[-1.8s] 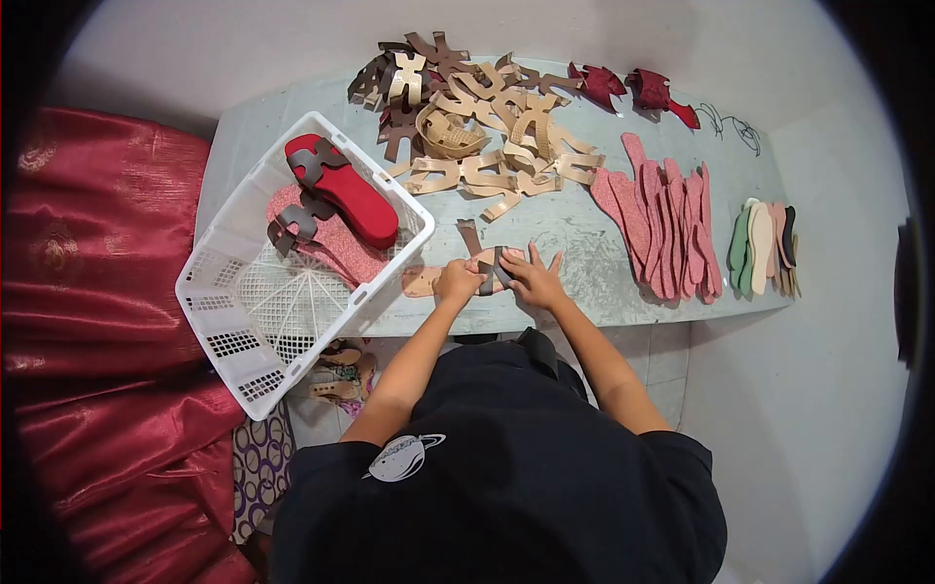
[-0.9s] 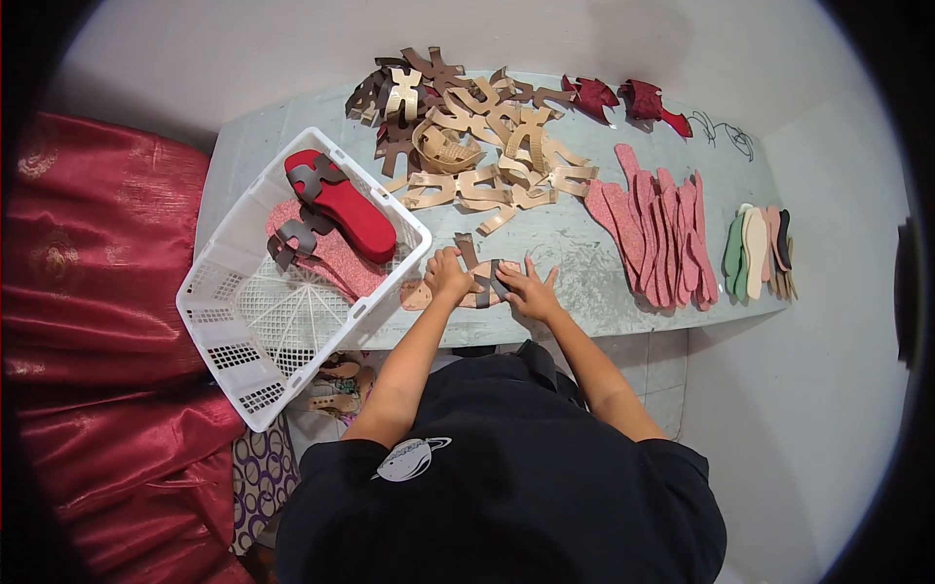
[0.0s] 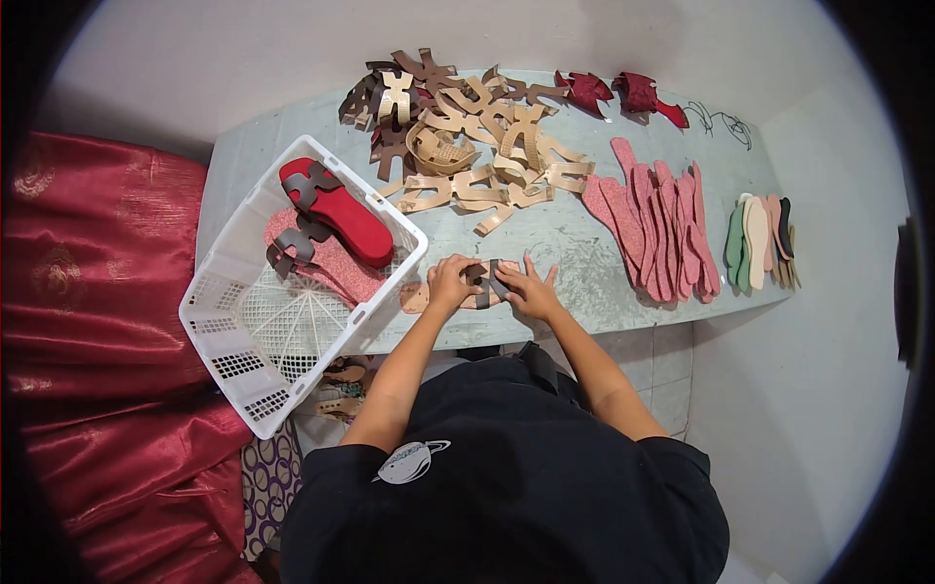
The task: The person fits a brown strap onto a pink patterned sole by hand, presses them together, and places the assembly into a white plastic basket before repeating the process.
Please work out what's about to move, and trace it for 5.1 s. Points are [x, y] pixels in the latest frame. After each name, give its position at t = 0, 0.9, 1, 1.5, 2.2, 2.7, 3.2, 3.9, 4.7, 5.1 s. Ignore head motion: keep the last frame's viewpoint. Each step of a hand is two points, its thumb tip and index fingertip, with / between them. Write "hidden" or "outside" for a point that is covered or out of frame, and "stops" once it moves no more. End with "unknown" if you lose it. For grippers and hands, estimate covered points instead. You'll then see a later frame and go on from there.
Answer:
left hand: [479, 294]/[477, 264] [473, 291]/[479, 270] [474, 293]/[480, 270] [474, 295]/[480, 274] [475, 296]/[481, 278] [477, 300]/[481, 280] [492, 316]/[481, 279] [489, 310]/[487, 288] [491, 309]/[497, 281] [492, 303]/[496, 282]

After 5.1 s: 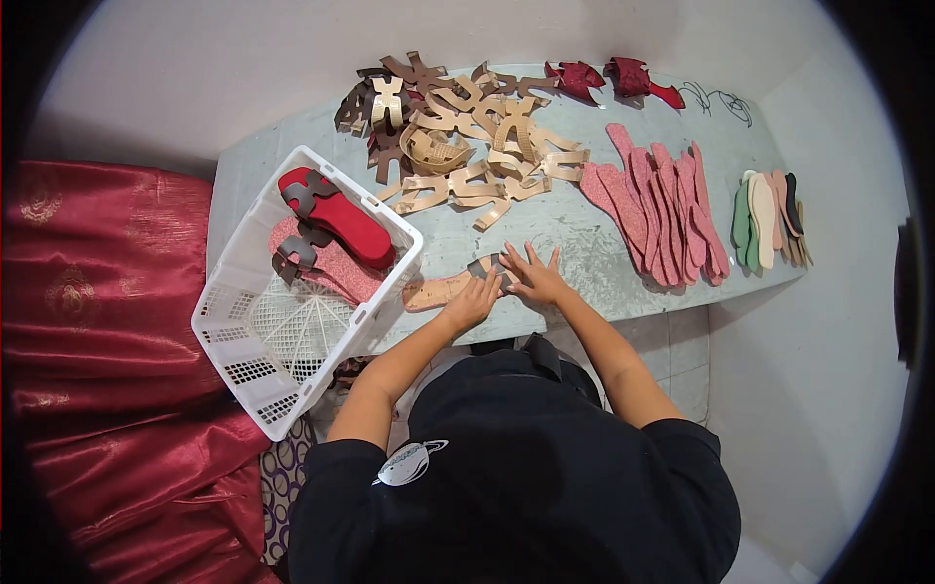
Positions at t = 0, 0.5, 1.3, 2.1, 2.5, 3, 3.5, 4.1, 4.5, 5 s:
pink patterned sole: [460, 286] [462, 286] [455, 272] [459, 231] [453, 241] [448, 246] [415, 255] [300, 268] [311, 258] [322, 257]
brown H-shaped strap: [488, 269] [490, 267] [493, 258] [458, 198] [449, 210] [444, 218] [405, 226] [268, 249] [282, 237] [293, 235]
left hand: [495, 297]/[497, 275] [497, 295]/[500, 274] [492, 272]/[500, 259] [449, 202]/[450, 194] [440, 213]/[441, 204] [436, 221]/[436, 207] [400, 236]/[395, 218] [266, 257]/[260, 251] [281, 241]/[276, 238] [294, 239]/[289, 239]
right hand: [507, 292]/[508, 245] [508, 291]/[506, 249] [510, 262]/[506, 242] [491, 209]/[486, 191] [470, 214]/[470, 188] [465, 219]/[465, 195] [424, 223]/[420, 202] [348, 226]/[339, 218] [352, 234]/[344, 225] [357, 261]/[349, 237]

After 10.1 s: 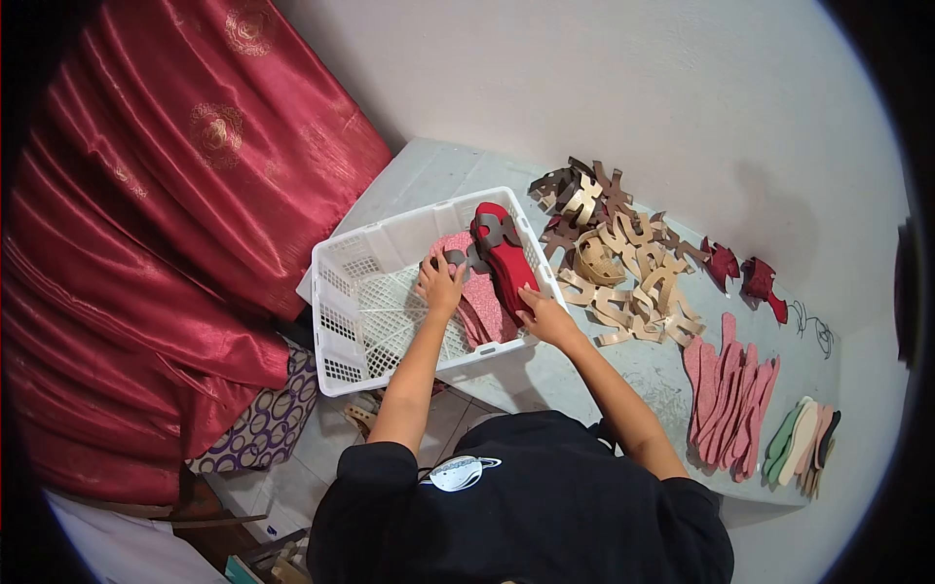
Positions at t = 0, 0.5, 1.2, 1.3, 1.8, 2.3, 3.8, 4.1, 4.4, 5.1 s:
pink patterned sole: [707, 384] [707, 384] [707, 384] [707, 384] [707, 384] [706, 370] [621, 318] [626, 278] [646, 272] [650, 270]
left hand: [465, 267]/[437, 249] [470, 260]/[435, 241] [659, 369]/[668, 351] [666, 386]/[675, 370] [676, 384]/[677, 392] [657, 369]/[658, 378] [621, 324]/[624, 323] [625, 278]/[630, 278] [645, 270]/[651, 272] [647, 270]/[652, 269]
right hand: [521, 314]/[521, 289] [535, 311]/[533, 287] [673, 392]/[678, 381] [682, 410]/[687, 404] [697, 419]/[694, 418] [705, 410]/[697, 406] [678, 313]/[656, 314] [677, 289]/[666, 299] [694, 273]/[688, 273] [701, 256]/[701, 253]

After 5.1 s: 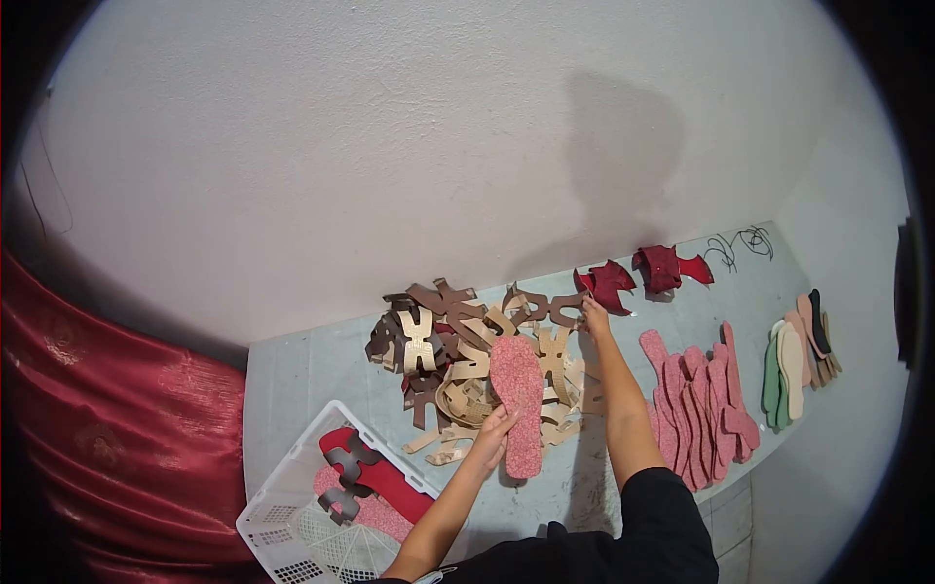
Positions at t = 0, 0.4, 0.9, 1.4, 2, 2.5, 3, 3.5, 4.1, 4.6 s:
pink patterned sole: [520, 404] [520, 406] [523, 424] [510, 510] [497, 551] stops
brown H-shaped strap: [551, 307] [548, 308] [574, 292] [503, 455] [487, 496] [486, 506] [492, 508] [487, 515] [485, 516] [496, 508]
left hand: [516, 411]/[524, 399] [516, 412]/[524, 401] [517, 419]/[531, 416] [508, 506]/[520, 485] [498, 549]/[503, 527] [495, 545]/[501, 533] [481, 542]/[494, 530] [476, 537]/[492, 521] [475, 540]/[491, 528] [485, 536]/[490, 522]
right hand: [579, 301]/[579, 294] [576, 303]/[572, 298] [606, 297]/[593, 289] [601, 464]/[581, 467] [556, 509]/[550, 494] [563, 511]/[559, 505] [570, 515]/[565, 510] [567, 524]/[563, 518] [566, 523]/[563, 516] [567, 514]/[562, 507]

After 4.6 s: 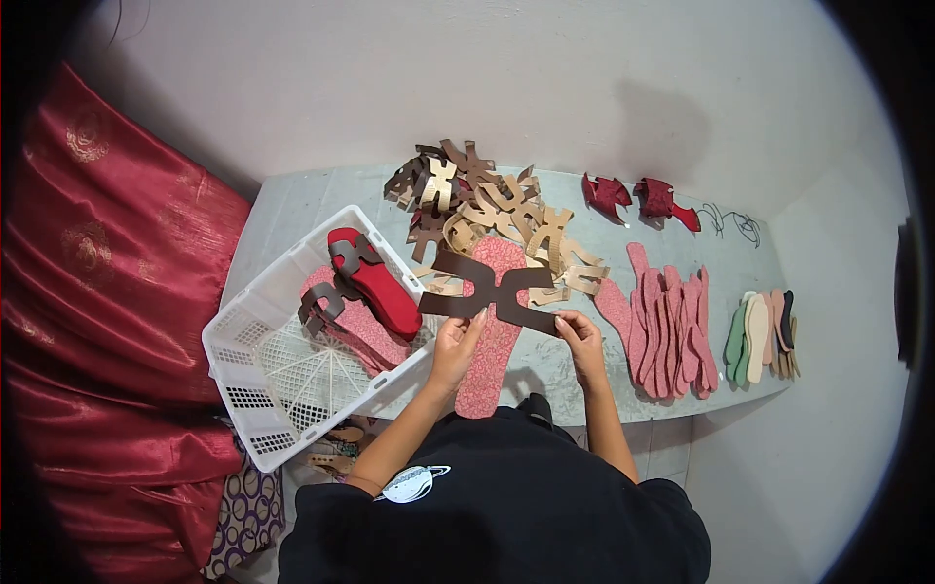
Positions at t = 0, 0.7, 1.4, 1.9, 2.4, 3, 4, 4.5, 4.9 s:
pink patterned sole: [489, 328] [521, 320] [518, 325] [514, 324] [517, 324] [524, 312] [495, 366] stops
brown H-shaped strap: [495, 293] [531, 289] [532, 294] [530, 295] [529, 292] [519, 301] [514, 358] [512, 362] [509, 366]
left hand: [481, 315]/[487, 305] [520, 311]/[524, 307] [516, 311]/[521, 312] [512, 311]/[518, 313] [509, 309]/[506, 327] [516, 327]/[511, 325] [507, 377]/[513, 361] stops
right hand: [557, 321]/[553, 316] [573, 332]/[596, 303] [555, 342]/[567, 315] unknown

